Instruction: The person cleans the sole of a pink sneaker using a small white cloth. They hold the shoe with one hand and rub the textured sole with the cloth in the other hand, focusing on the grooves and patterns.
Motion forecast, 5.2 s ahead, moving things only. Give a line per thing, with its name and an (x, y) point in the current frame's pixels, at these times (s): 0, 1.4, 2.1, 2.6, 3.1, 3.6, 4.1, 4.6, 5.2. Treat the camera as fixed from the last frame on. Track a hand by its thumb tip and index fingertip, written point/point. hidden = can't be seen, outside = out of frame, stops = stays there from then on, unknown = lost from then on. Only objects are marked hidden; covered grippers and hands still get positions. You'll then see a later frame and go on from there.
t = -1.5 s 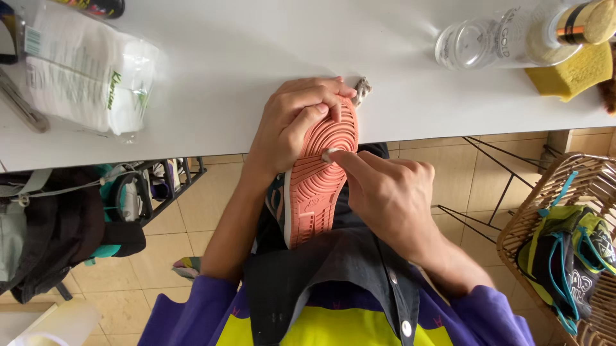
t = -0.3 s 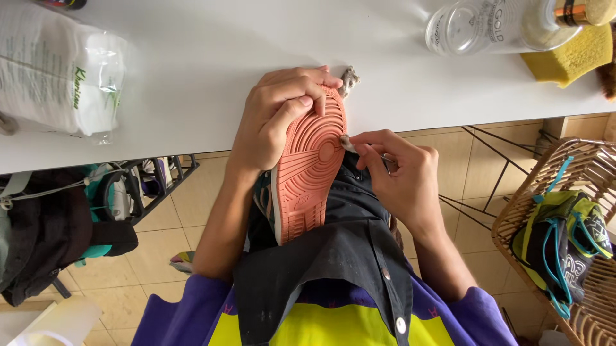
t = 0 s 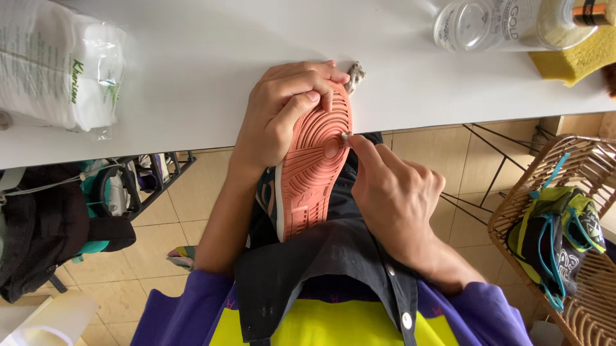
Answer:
pink-soled teal sneaker: (310, 163) (307, 171) (309, 168) (310, 169) (308, 167) (307, 176) stops
small white cloth wad: (346, 137) (346, 152) (344, 148) (345, 146) (339, 141) (326, 158) (343, 148) (333, 146) (331, 152)
left hand: (318, 90)/(327, 106) (318, 97)/(326, 118) (319, 94)/(329, 115) (319, 95)/(329, 117) (316, 94)/(328, 114) (313, 100)/(323, 119) (315, 100)/(325, 119) (312, 102)/(323, 122) (309, 104)/(322, 122)
right hand: (378, 153)/(351, 143) (367, 156)/(363, 153) (367, 151)/(359, 155) (366, 150)/(359, 154) (361, 145)/(355, 147) (347, 155)/(347, 154) (358, 151)/(357, 154) (354, 156)/(350, 159) (349, 139)/(340, 155)

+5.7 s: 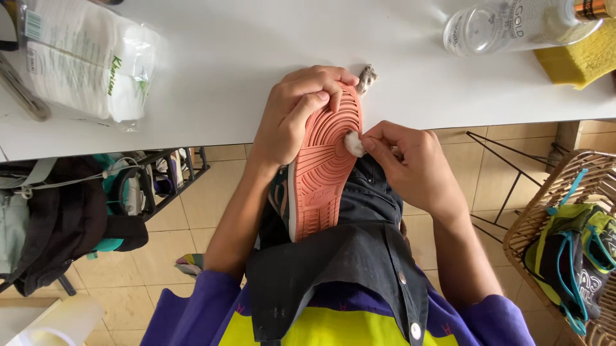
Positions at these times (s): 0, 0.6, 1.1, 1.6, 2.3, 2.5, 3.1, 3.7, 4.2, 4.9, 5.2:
pink-soled teal sneaker: (321, 161) (320, 168) (298, 182) (306, 182) (323, 184) (323, 182) (323, 189) (317, 201) (319, 198) (318, 199) (317, 203)
small white cloth wad: (353, 144) (343, 145) (375, 127) (369, 140) (370, 152) (368, 159) (353, 175) (350, 175) (349, 175) (334, 167) (330, 178)
thin metal pick: hidden hidden hidden hidden hidden hidden hidden (373, 154) (368, 181) hidden hidden
left hand: (327, 92)/(335, 113) (325, 94)/(333, 115) (284, 118)/(295, 133) (283, 139)/(291, 146) (317, 130)/(330, 137) (317, 129)/(332, 136) (351, 193)/(346, 178) (346, 210)/(342, 172) (345, 182)/(340, 167) (331, 187)/(329, 178) (322, 184)/(327, 181)
right hand: (367, 138)/(364, 150) (364, 145)/(360, 156) (386, 128)/(378, 139) (367, 149)/(356, 152) (382, 152)/(379, 154) (384, 159)/(376, 164) (367, 168)/(359, 175) (353, 166)/(355, 164) (347, 177)/(356, 176) (347, 171)/(339, 175) (349, 171)/(338, 183)

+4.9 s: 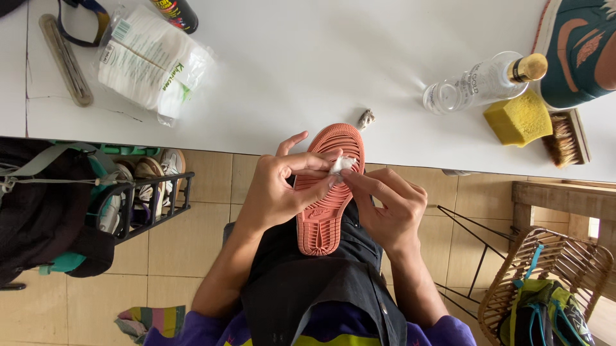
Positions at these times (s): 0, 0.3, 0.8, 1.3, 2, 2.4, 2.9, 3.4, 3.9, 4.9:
pink-soled teal sneaker: (324, 192) (324, 193) (326, 189) (325, 190) (316, 189) (317, 185) (320, 174) (323, 174) (327, 165) (327, 165)
small white cloth wad: (341, 167) (337, 174) (349, 180) (352, 171) (352, 169) (333, 159) (341, 146) (352, 147) (351, 148) (363, 158)
left hand: (337, 183)/(336, 175) (331, 176)/(335, 175) (352, 196)/(344, 184) (347, 173)/(346, 167) (321, 129)/(341, 141) (321, 118)/(352, 128) (323, 116)/(350, 126) (322, 119)/(352, 128) (326, 116)/(349, 125) (326, 114)/(351, 125)
right hand: (350, 174)/(344, 174) (352, 172)/(343, 180) (354, 183)/(352, 188) (357, 167)/(353, 171) (354, 169)/(350, 164) (356, 156)/(345, 161) (363, 151)/(350, 153) (368, 148)/(362, 149) (371, 164)/(357, 153) (380, 159)/(372, 160)

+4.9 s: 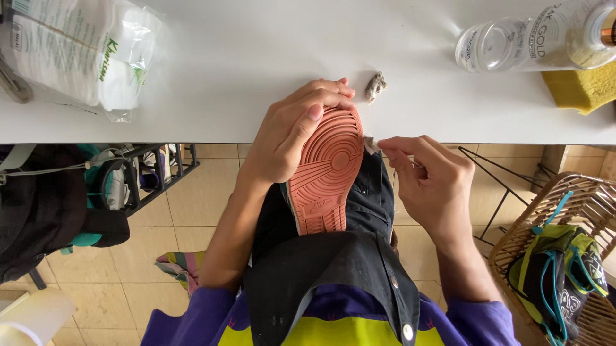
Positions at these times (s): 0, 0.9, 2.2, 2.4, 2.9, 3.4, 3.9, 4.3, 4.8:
small white cloth wad: (371, 144) (353, 150) (352, 152) (354, 144) (323, 165) (355, 153) (353, 143) (321, 163) (361, 148)
thin metal pick: hidden (362, 153) (392, 173) hidden hidden hidden hidden hidden hidden
left hand: (316, 107)/(353, 108) (348, 152)/(344, 139) (312, 114)/(357, 111) (321, 115)/(361, 114) (313, 107)/(356, 111) (303, 103)/(351, 114) (305, 106)/(355, 118) (300, 101)/(345, 118) (298, 101)/(346, 116)
right hand: (393, 145)/(382, 146) (370, 154)/(366, 149) (367, 154)/(361, 150) (373, 140)/(372, 159) (361, 180)/(333, 180) (370, 152)/(368, 161) (373, 140)/(372, 153) (363, 173)/(350, 186) (377, 147)/(370, 159)

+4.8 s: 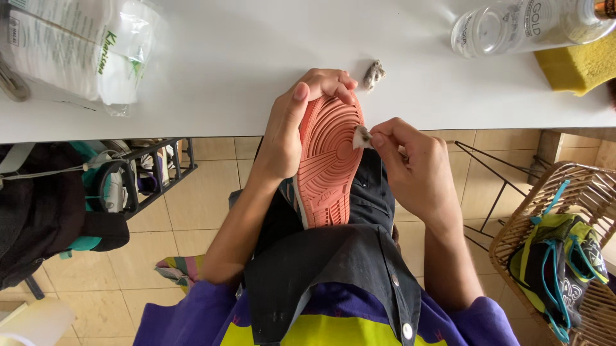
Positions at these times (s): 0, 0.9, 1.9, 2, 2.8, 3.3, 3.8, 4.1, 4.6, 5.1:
small white cloth wad: (362, 137) (321, 152) (339, 162) (347, 163) (355, 166) (416, 143) (425, 130) (410, 130) (375, 146) (351, 152)
thin metal pick: hidden hidden hidden hidden (375, 154) (437, 128) (425, 141) (418, 149) hidden hidden
left hand: (300, 87)/(347, 103) (296, 91)/(337, 109) (328, 136)/(338, 111) (346, 178)/(346, 148) (361, 185)/(347, 159) (422, 158)/(422, 151) (430, 158)/(410, 136) (410, 152)/(409, 133) (352, 155)/(368, 146) (352, 157)/(350, 145)
right hand: (378, 135)/(371, 147) (355, 175)/(342, 178) (348, 158)/(343, 165) (355, 159)/(347, 166) (355, 167)/(358, 161) (410, 140)/(411, 139) (419, 140)/(429, 148) (403, 160)/(403, 136) (394, 142)/(383, 154) (363, 143)/(350, 153)

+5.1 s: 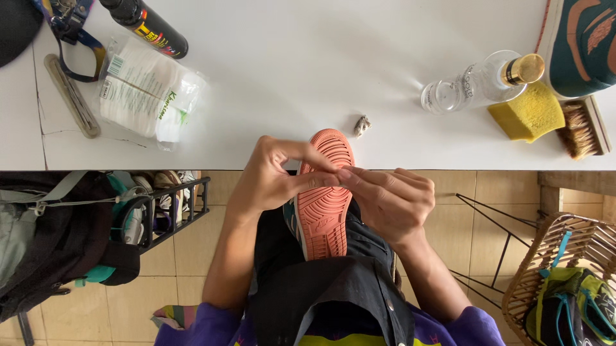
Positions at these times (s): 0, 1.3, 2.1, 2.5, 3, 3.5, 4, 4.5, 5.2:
small white cloth wad: (340, 177) (343, 155) (339, 159) (349, 155) (360, 156) (331, 158) (371, 143) (349, 159) (356, 164)
left hand: (341, 182)/(339, 172) (319, 118)/(350, 136) (317, 117)/(350, 139) (319, 116)/(349, 137) (313, 120)/(352, 142) (318, 117)/(350, 140) (318, 117)/(350, 143) (317, 119)/(351, 142) (314, 120)/(351, 143)
right hand: (349, 171)/(339, 177) (365, 165)/(351, 159) (360, 159)/(351, 165) (376, 171)/(352, 158) (372, 158)/(365, 157) (363, 162)/(346, 164) (382, 142)/(375, 139) (369, 161)/(358, 163) (369, 166)/(361, 165)

